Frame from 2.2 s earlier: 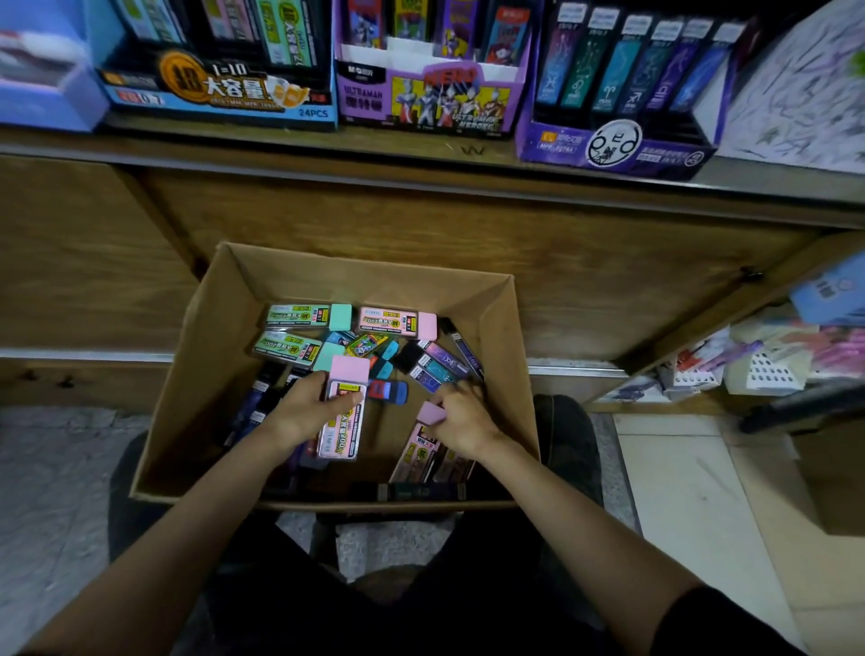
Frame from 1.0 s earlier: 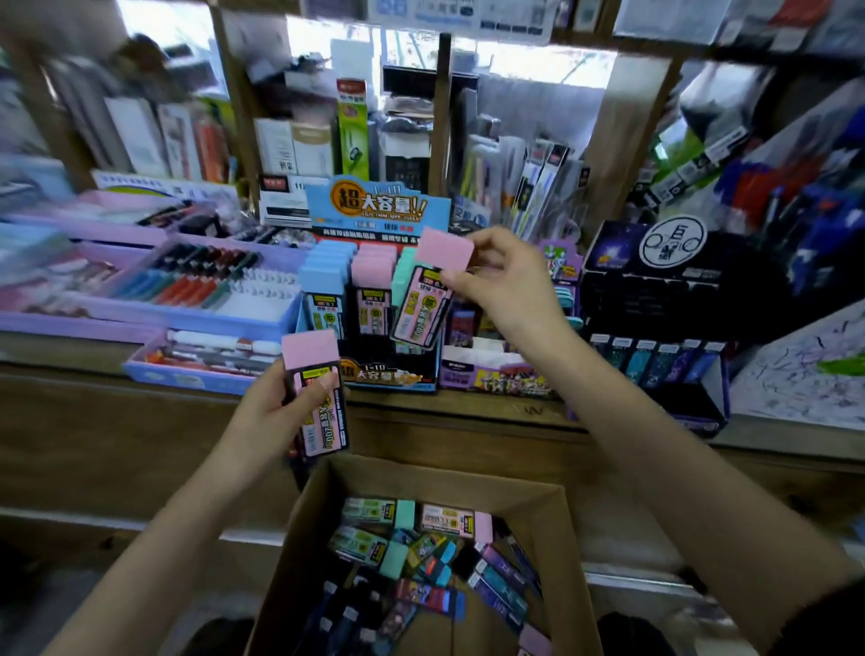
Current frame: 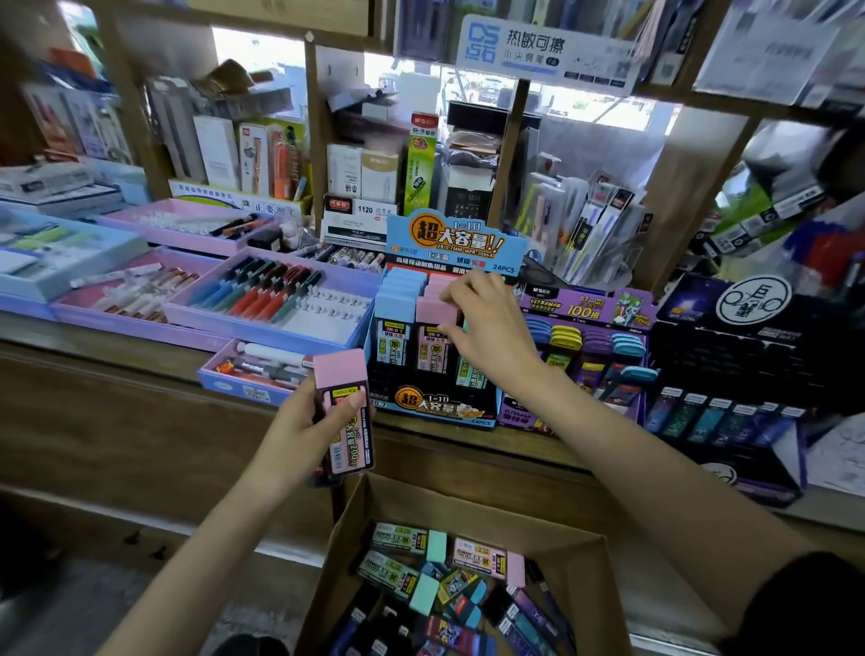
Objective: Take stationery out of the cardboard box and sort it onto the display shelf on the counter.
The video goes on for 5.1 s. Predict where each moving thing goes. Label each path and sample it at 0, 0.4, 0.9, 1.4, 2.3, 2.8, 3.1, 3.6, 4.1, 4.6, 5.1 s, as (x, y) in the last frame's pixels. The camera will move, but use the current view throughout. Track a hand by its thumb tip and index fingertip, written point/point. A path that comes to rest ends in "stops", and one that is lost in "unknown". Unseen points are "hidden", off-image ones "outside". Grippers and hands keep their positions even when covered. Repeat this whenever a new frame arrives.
pink-capped pencil lead case: (434, 335) (434, 362) hidden hidden hidden hidden hidden hidden hidden hidden hidden
pink-capped pencil lead case: (345, 411) (369, 412) (435, 325) (424, 339) (431, 345) stops
blue-capped red cartoon lead case: hidden hidden (340, 427) (324, 449) (430, 433) (567, 370) (538, 346) (525, 365) stops
blue-capped red cartoon lead case: (459, 638) (459, 638) (459, 638) (459, 638) (459, 638) (459, 638) (459, 638) (459, 638) (459, 638) (446, 636) (447, 651)
left hand: (356, 393)/(360, 384) (386, 395)/(391, 387) (355, 380)/(368, 393) (337, 393)/(353, 406) (439, 385)/(455, 383) (506, 396)/(497, 373) (472, 415)/(465, 393) (469, 439)/(475, 418) (395, 610)/(396, 584) outside/(367, 598) outside/(373, 625)
right hand: (441, 324)/(446, 298) (407, 333)/(405, 332) (462, 292)/(468, 277) (434, 311)/(432, 297) (457, 385)/(449, 374) (600, 344)/(610, 336) (564, 323)/(569, 318) (542, 353)/(544, 326) (503, 593)/(498, 582) (447, 652)/(453, 611) outside

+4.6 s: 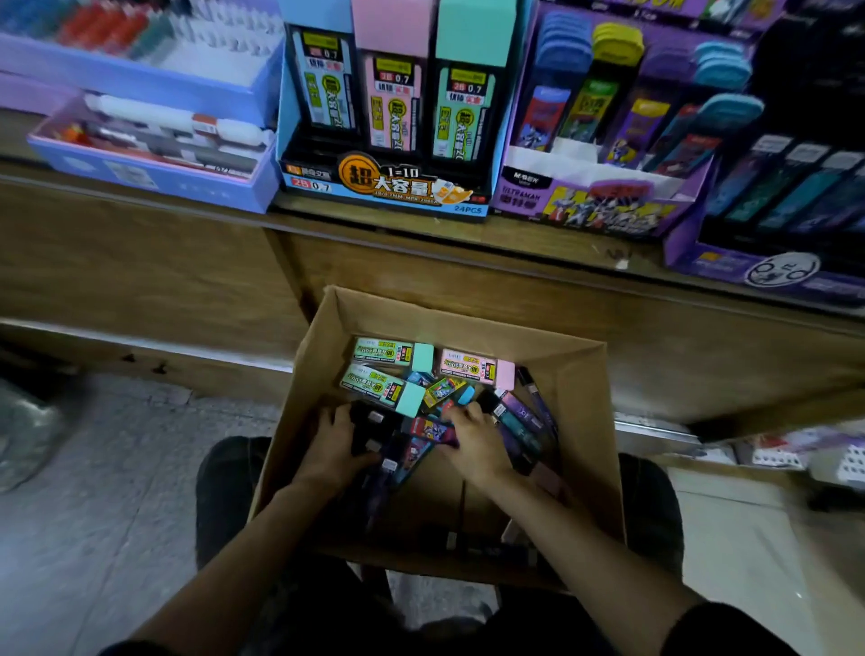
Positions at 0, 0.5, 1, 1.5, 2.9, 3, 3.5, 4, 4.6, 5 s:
blue-capped red cartoon lead case: (435, 431) (435, 443) (429, 451) (426, 437) (797, 235) (832, 176) (731, 71) (556, 84) (547, 104) (547, 104)
purple black-capped lead case: hidden (402, 485) (394, 486) (397, 466) (567, 275) (571, 260) (508, 228) (471, 245) (484, 256) (583, 198)
navy Scorpio lead case: hidden hidden (374, 446) (374, 439) (522, 315) (526, 295) (466, 278) (432, 289) (440, 298) (461, 298)
blue Virgo lead case: hidden hidden hidden (356, 440) (498, 310) (501, 294) (441, 273) (407, 290) (415, 302) (435, 295)
left hand: (377, 453)/(355, 404) (399, 473)/(364, 425) (384, 465)/(366, 440) (376, 448)/(369, 439) (575, 249)/(576, 244) (578, 233)/(578, 230) (514, 199)/(515, 199) (474, 215)/(477, 213) (501, 222)/(488, 218) (516, 214)/(508, 215)
right hand: (436, 443)/(442, 412) (435, 464)/(441, 453) (412, 460)/(420, 461) (410, 453)/(414, 450) (811, 225)/(851, 203) (851, 161)/outside (729, 46)/(746, 17) (550, 65)/outside (497, 175)/(501, 169) (634, 128)/(641, 125)

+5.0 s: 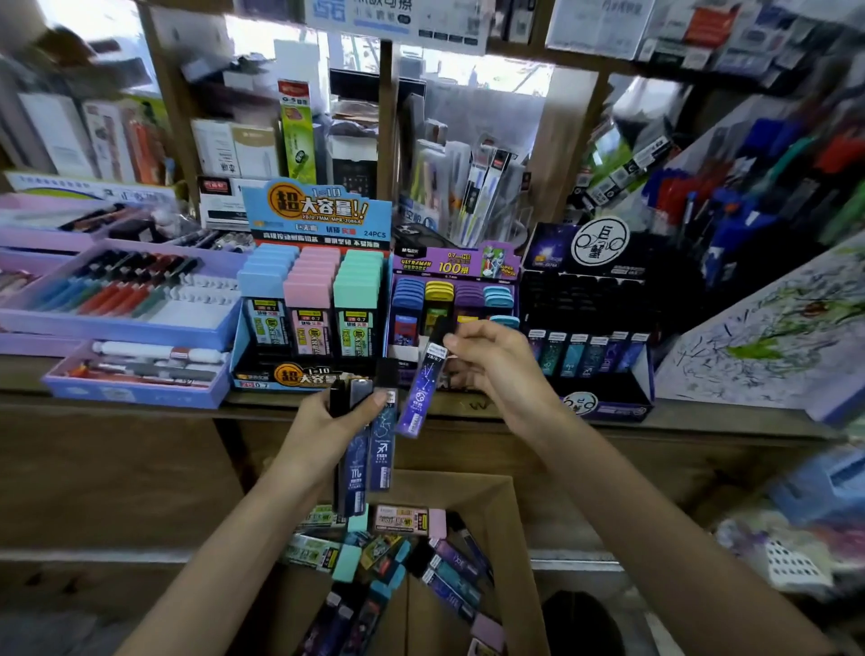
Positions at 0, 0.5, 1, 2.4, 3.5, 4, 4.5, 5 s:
purple black-capped lead case: (426, 379) (633, 343) (630, 349) hidden (617, 360) stops
dark blue black-capped lead case: (383, 433) (458, 414) (474, 417) (578, 394) (638, 357) stops
navy Scorpio lead case: (357, 453) (434, 437) (453, 440) (502, 442) (497, 431) (499, 417) (538, 380) (545, 349)
blue Virgo lead case: (338, 453) (414, 438) (430, 437) (469, 439) (465, 437) (464, 426) (454, 421) (428, 420)
left hand: (386, 393)/(384, 393) (466, 381)/(464, 381) (484, 384)/(488, 386) (517, 384)/(525, 397) (516, 383)/(524, 382) (514, 375)/(517, 366) (479, 354)/(498, 364) (429, 377)/(443, 363)
right hand: (445, 339)/(449, 337) (656, 307)/(661, 301) (645, 319)/(651, 307) (604, 357)/(603, 348) (654, 329)/(658, 319) (540, 391)/(539, 384) (541, 359)/(547, 352) (547, 336)/(554, 325)

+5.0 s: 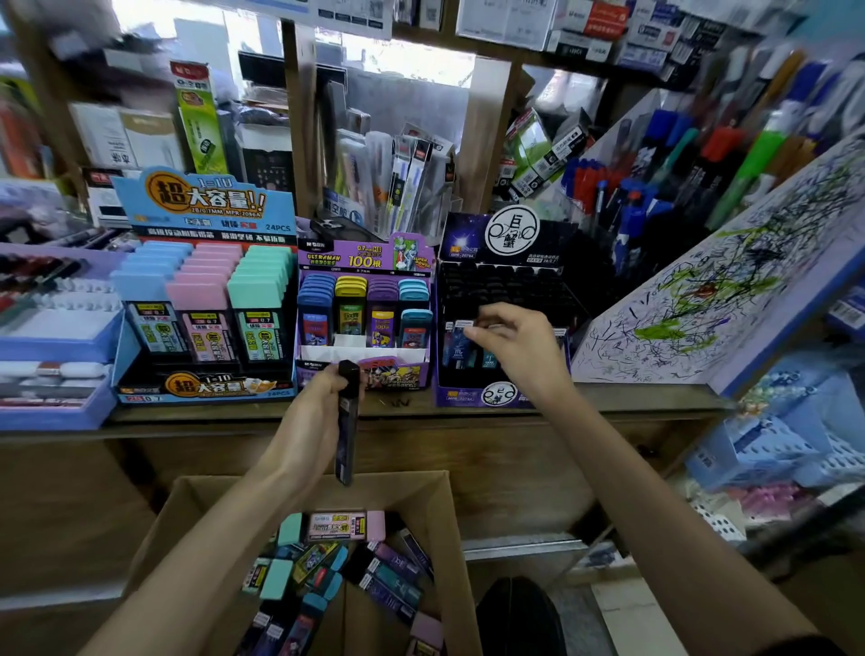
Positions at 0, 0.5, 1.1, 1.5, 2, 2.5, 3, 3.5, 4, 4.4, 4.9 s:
blue Virgo lead case: (346, 422) (356, 417) (397, 399) (446, 369) (514, 336) (479, 354) (473, 351) stops
pink-capped pencil lead case: (346, 525) (346, 525) (346, 525) (346, 525) (346, 525) (346, 525) (346, 525) (346, 525) (346, 525) (343, 569) (340, 601)
mint-capped pencil lead case: (268, 576) (268, 576) (268, 576) (268, 576) (268, 576) (268, 576) (268, 576) (268, 576) (268, 576) (263, 590) (240, 574)
left hand: (340, 377)/(359, 361) (355, 380)/(371, 369) (395, 368)/(400, 350) (447, 335)/(449, 319) (414, 355)/(411, 332) (398, 377)/(396, 349) (394, 378)/(396, 347) (306, 556)/(312, 526) (251, 607)/(255, 559) (264, 605)/(263, 548) (260, 586)/(237, 567)
right hand: (462, 328)/(465, 317) (464, 334)/(465, 330) (465, 346)/(460, 350) (453, 349)/(451, 343) (521, 311)/(525, 302) (484, 340)/(482, 331) (479, 336)/(482, 336) (411, 526)/(404, 515) (352, 562)/(352, 513) (365, 599)/(345, 555) (346, 578)/(375, 555)

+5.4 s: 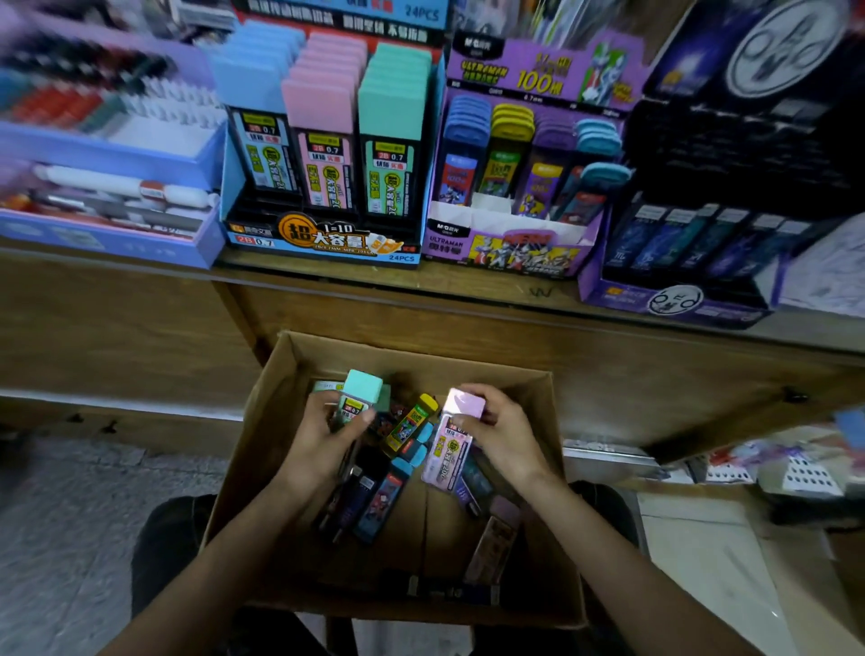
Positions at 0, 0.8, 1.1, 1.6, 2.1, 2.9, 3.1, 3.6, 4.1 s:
pink-capped pencil lead case: (453, 440) (346, 106) (315, 150) (318, 159) stops
mint-capped pencil lead case: (354, 410) (211, 270) (183, 278) (207, 280) (302, 227) (381, 163) (383, 166) (387, 174) (387, 174)
left hand: (370, 410)/(349, 390) (210, 264)/(203, 234) (190, 272)/(176, 241) (208, 273)/(202, 243) (311, 232)/(309, 191) (293, 154)/(313, 91) (304, 151)/(316, 87) (278, 65)/(246, 27) (228, 66)/(213, 4)
right hand: (452, 418)/(452, 390) (346, 48)/(338, 11) (308, 99)/(300, 66) (335, 114)/(333, 94) (319, 167)/(312, 130) (394, 137)/(394, 102) (405, 141)/(401, 104) (373, 68)/(400, 77) (345, 96)/(372, 59)

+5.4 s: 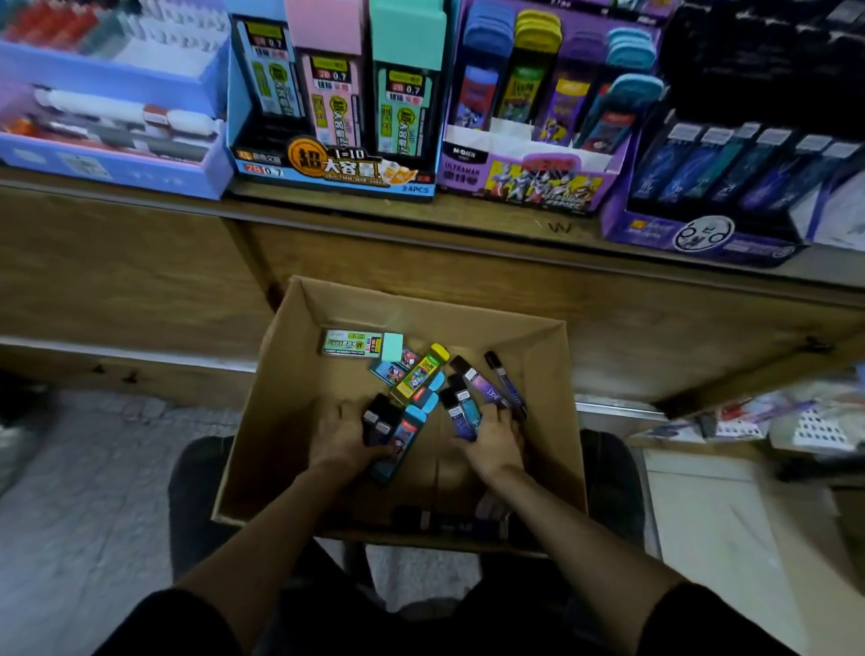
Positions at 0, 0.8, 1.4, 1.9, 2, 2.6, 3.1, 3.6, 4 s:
teal black-capped lead case: (466, 403) (461, 419) (476, 377) (511, 358) (514, 350) (619, 244) outside (852, 135) (819, 150)
violet Aquarius lead case: (457, 417) (449, 421) (450, 373) (448, 315) (447, 306) (504, 282) (552, 228) (566, 238) (604, 246)
pair of dark black-capped lead cases: (377, 425) (382, 432) (387, 375) (422, 329) (423, 321) (479, 210) (538, 146) (560, 161) (597, 175)
left hand: (398, 448)/(362, 401) (389, 453)/(360, 415) (404, 384)/(406, 381) (462, 342)/(453, 343) (464, 333)/(453, 338) (516, 245)/(492, 255) (544, 194)/(536, 207) (555, 204)/(543, 219) (597, 208)/(578, 223)
right hand: (453, 438)/(478, 405) (456, 447)/(473, 419) (455, 397)/(463, 379) (450, 374)/(469, 347) (447, 374)/(465, 341) (513, 231)/(514, 220) (814, 102)/(853, 90) (765, 131)/(776, 112) (757, 139)/(759, 135)

